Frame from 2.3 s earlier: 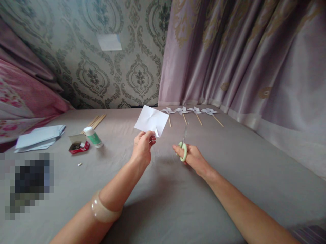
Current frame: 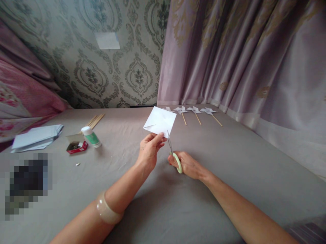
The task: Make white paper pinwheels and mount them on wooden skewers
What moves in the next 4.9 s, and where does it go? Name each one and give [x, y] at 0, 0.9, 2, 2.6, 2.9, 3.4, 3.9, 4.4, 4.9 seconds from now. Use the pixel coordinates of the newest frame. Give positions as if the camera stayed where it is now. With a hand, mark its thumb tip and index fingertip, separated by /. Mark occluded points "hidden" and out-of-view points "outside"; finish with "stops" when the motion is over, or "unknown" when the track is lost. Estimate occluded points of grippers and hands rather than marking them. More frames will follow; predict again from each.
scissors with light green handles: [174, 155] [174, 153] [174, 152] [174, 152] [174, 151] [174, 151] [175, 150] [173, 156] [191, 138]
left hand: [166, 134]/[161, 138] [167, 135]/[164, 139] [167, 134]/[164, 138] [167, 135]/[164, 139] [168, 136]/[165, 140] [168, 135]/[165, 140] [168, 135]/[165, 140] [163, 133]/[160, 138] [156, 138]/[155, 137]
right hand: [166, 158]/[176, 165] [165, 158]/[177, 164] [164, 157]/[176, 165] [165, 157]/[177, 164] [165, 156]/[177, 164] [165, 156]/[178, 164] [165, 155]/[178, 164] [163, 162]/[175, 167] [181, 137]/[182, 145]

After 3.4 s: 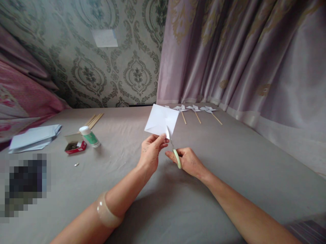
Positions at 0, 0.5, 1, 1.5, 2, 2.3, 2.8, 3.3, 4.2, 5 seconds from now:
white paper square: [161, 121] [161, 122] [156, 120] [159, 127] [168, 134] [169, 141] [171, 135] [171, 132] [160, 121] [161, 122]
scissors with light green handles: [174, 150] [174, 150] [173, 156] [191, 137] [193, 137] [189, 138] [191, 138] [191, 137] [171, 156] [171, 154]
left hand: [168, 134]/[165, 139] [168, 135]/[165, 139] [163, 132]/[159, 137] [155, 137]/[154, 137] [157, 140]/[159, 139] [156, 140]/[158, 138] [162, 137]/[161, 138] [169, 143]/[167, 146] [163, 132]/[158, 138] [164, 133]/[161, 139]
right hand: [165, 155]/[178, 163] [165, 155]/[178, 163] [163, 162]/[175, 166] [181, 136]/[182, 144] [183, 136]/[183, 141] [179, 142]/[184, 146] [180, 141]/[188, 147] [180, 138]/[188, 146] [162, 161]/[174, 168] [162, 159]/[174, 168]

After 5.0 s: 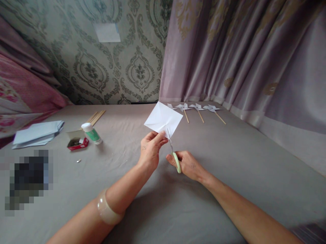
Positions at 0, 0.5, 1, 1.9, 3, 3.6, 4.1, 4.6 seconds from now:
white paper square: [164, 120] [163, 119] [163, 119] [166, 121] [161, 119] [162, 127] [170, 135] [173, 134]
scissors with light green handles: [174, 153] [174, 153] [174, 152] [175, 151] [174, 155] [191, 138] stops
left hand: [167, 132]/[163, 137] [167, 132]/[163, 137] [166, 132]/[163, 137] [170, 133]/[166, 139] [166, 131]/[162, 137] [158, 137]/[156, 137] [160, 139]/[161, 137] [165, 139]/[165, 137]
right hand: [164, 158]/[176, 167] [164, 158]/[176, 166] [164, 158]/[178, 166] [165, 156]/[178, 164] [163, 160]/[175, 167] [180, 139]/[181, 142] [180, 141]/[181, 142] [181, 141]/[188, 145]

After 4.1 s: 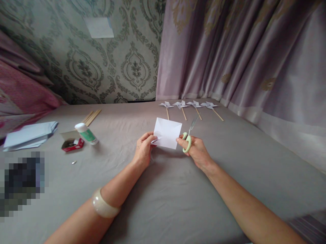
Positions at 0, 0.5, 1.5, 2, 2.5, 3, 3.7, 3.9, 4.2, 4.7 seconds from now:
white paper square: [167, 134] [171, 132] [158, 118] [158, 117] [159, 118] [158, 118] [158, 117] [158, 118] [161, 120] [161, 119]
scissors with light green handles: [188, 136] [189, 135] [178, 145] [171, 153] [172, 152] stops
left hand: [157, 137]/[158, 135] [163, 137]/[162, 136] [160, 132]/[156, 136] [162, 130]/[158, 135] [163, 130]/[158, 135] [163, 131]/[159, 136] [163, 131]/[158, 135] [163, 131]/[159, 135] [166, 133]/[162, 136] [166, 133]/[162, 137]
right hand: [177, 139]/[179, 140] [178, 139]/[185, 143] [170, 144]/[176, 157] [162, 158]/[174, 166] [162, 158]/[174, 166] [162, 157]/[175, 165] [162, 157]/[177, 164] [162, 157]/[175, 164] [162, 156]/[176, 163] [162, 154]/[177, 163]

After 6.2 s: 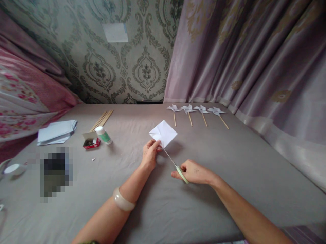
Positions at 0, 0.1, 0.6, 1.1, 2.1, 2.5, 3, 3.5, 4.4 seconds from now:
white paper square: [164, 134] [163, 134] [167, 141] stops
scissors with light green handles: [177, 167] [181, 171] [191, 175] [188, 177] [183, 177] stops
green and white glue stick: [104, 136] [104, 136] [104, 136] [104, 136] [104, 136] [103, 137] [103, 135] [136, 131] [178, 127]
left hand: [162, 141]/[161, 142] [161, 141]/[160, 142] [162, 143]/[161, 141] [159, 142]/[158, 142] [111, 144]/[101, 144] [110, 142]/[99, 139] [109, 135]/[101, 136] [141, 130]/[136, 131] [160, 146]/[162, 145]
right hand: [171, 175]/[187, 178] [175, 179]/[192, 183] [194, 184]/[200, 182] [198, 182]/[199, 181] [190, 163]/[193, 167] [197, 155]/[197, 160] [196, 153]/[194, 159] [194, 143]/[193, 150] [179, 128]/[179, 125]

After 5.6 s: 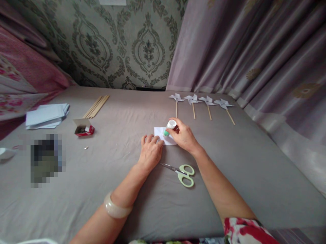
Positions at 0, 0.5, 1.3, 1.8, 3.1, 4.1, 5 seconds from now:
green and white glue stick: [169, 129] [166, 129] [166, 129] [165, 128] [164, 130] [192, 110] [187, 118]
left hand: [161, 145]/[165, 145] [160, 146]/[165, 144] [160, 147]/[166, 143] [160, 147]/[167, 143] [160, 148]/[165, 144] [162, 145]/[165, 144] [150, 133]/[149, 133]
right hand: [167, 130]/[168, 121] [165, 132]/[164, 120] [166, 131]/[165, 121] [165, 130]/[165, 120] [165, 132]/[163, 123] [197, 109]/[198, 110] [189, 113]/[190, 116]

